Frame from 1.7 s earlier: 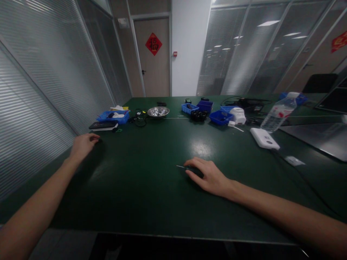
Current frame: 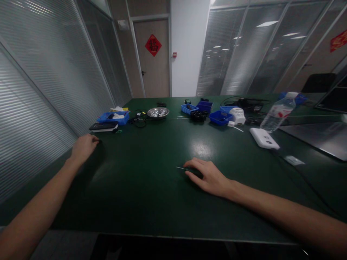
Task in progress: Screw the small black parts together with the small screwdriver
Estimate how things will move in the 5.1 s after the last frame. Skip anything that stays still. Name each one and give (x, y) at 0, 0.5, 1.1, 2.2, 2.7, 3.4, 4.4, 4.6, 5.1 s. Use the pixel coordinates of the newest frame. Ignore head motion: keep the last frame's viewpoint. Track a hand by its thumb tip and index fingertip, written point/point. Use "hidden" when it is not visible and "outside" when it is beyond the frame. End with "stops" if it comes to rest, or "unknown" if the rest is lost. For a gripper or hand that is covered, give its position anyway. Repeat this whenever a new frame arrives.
small screwdriver with dark handle: (190, 170) (190, 171) (192, 168) (191, 171) (190, 173) (192, 166) (198, 158) stops
small black part with green piece: (98, 141) (112, 142) (172, 164) (173, 166) (175, 170) (174, 173) (178, 170) stops
left hand: (99, 142)/(98, 141) (116, 143)/(116, 143) (175, 168)/(178, 160) (174, 168)/(179, 162) (177, 172)/(181, 166) (178, 179)/(185, 159) (181, 175)/(186, 170) stops
right hand: (189, 174)/(185, 168) (189, 174)/(185, 168) (190, 172)/(187, 166) (189, 175)/(185, 169) (188, 176)/(183, 171) (189, 169)/(186, 165) (194, 159)/(193, 156) stops

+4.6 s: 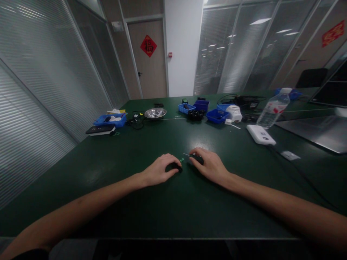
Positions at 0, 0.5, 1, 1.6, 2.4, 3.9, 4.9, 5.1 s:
small screwdriver with dark handle: (196, 157) (195, 157) (197, 155) (197, 155) (195, 157) (194, 159) (188, 168) (188, 168)
small black part with green piece: (175, 168) (177, 168) (179, 160) (117, 143) (100, 145) (99, 145) (167, 166) (167, 166)
left hand: (179, 172)/(183, 167) (181, 173)/(185, 169) (182, 165)/(187, 162) (119, 147)/(123, 143) (103, 146)/(104, 143) (102, 146)/(99, 145) (169, 170)/(169, 166) (169, 171)/(171, 166)
right hand: (192, 159)/(191, 156) (192, 159)/(191, 156) (193, 157)/(192, 153) (193, 157)/(192, 154) (192, 159)/(190, 155) (191, 161)/(188, 157) (187, 171)/(183, 166) (185, 172)/(182, 167)

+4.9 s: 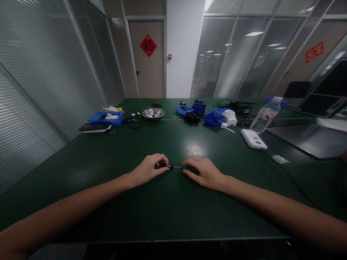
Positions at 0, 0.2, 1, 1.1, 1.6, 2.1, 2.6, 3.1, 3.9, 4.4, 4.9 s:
small screwdriver with dark handle: (188, 169) (187, 169) (182, 173) (182, 173) (181, 176) (178, 178) (176, 184) (183, 174) (179, 179) (185, 173) (185, 173)
small black part with green piece: (166, 167) (166, 167) (164, 171) (164, 171) (166, 174) (166, 174) (164, 179) (165, 174) (165, 176) (160, 184) (156, 175)
left hand: (168, 171)/(169, 167) (168, 171)/(170, 166) (167, 172)/(171, 170) (167, 172)/(170, 171) (168, 176)/(173, 174) (168, 177)/(172, 177) (171, 188)/(172, 184) (168, 177)/(175, 165) (169, 183)/(176, 170) (161, 188)/(171, 166) (158, 180)/(164, 176)
right hand: (186, 172)/(182, 167) (185, 173)/(181, 168) (182, 177)/(179, 172) (182, 178)/(178, 173) (180, 180)/(176, 176) (182, 184)/(176, 178) (179, 186)/(172, 180) (182, 177)/(177, 172) (180, 183)/(174, 177) (183, 177)/(178, 172) (183, 176)/(179, 172)

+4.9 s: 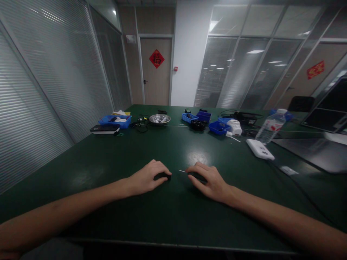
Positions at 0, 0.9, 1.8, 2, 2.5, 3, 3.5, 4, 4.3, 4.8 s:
small black part with green piece: (164, 176) (119, 138) (121, 137) (121, 136) (121, 137) (121, 136) (137, 142) (172, 173) stops
left hand: (166, 181)/(172, 177) (122, 139)/(124, 136) (122, 138)/(123, 137) (122, 138)/(123, 137) (122, 139)/(122, 138) (122, 139)/(123, 138) (139, 144)/(141, 142) (174, 176)/(178, 169) (174, 177)/(178, 170) (175, 177)/(178, 175)

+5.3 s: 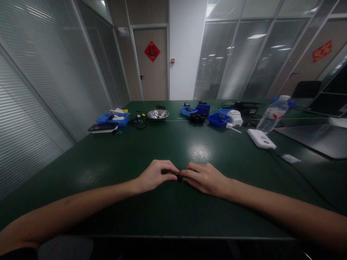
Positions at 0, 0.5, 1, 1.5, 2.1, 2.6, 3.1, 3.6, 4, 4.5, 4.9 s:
small screwdriver with dark handle: (187, 178) (194, 166) stops
small black part with green piece: (172, 174) (174, 175) (172, 172) (174, 176) (149, 153) (109, 140) (110, 140) (110, 140) (111, 141) stops
left hand: (178, 178)/(181, 175) (177, 180)/(181, 169) (176, 175)/(178, 171) (176, 180)/(181, 176) (148, 157)/(153, 153) (114, 143)/(115, 141) (112, 143)/(114, 140) (109, 142)/(113, 140) (112, 142)/(113, 140) (114, 144)/(116, 141) (115, 144)/(116, 142)
right hand: (188, 180)/(180, 173) (190, 167)/(187, 163) stops

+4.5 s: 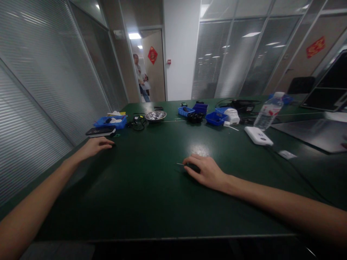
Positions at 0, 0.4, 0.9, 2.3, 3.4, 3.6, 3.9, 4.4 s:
small screwdriver with dark handle: (191, 167) (190, 167) (191, 167) (190, 167) (189, 169) (188, 172) (187, 172) (192, 164)
small black part with green piece: (110, 145) (110, 145) (111, 146) (126, 148) (169, 166) (171, 169) stops
left hand: (111, 147)/(113, 144) (112, 148)/(114, 145) (113, 148)/(115, 146) (127, 150)/(128, 148) (173, 168)/(176, 167) (174, 171)/(178, 169) (175, 174)/(177, 171) (175, 175)/(178, 164)
right hand: (187, 169)/(184, 165) (187, 169)/(184, 165) (187, 170)/(184, 165) (187, 169)/(184, 165) (187, 172)/(182, 167) (186, 175)/(180, 170) (185, 176)/(179, 170) (188, 165)/(186, 162)

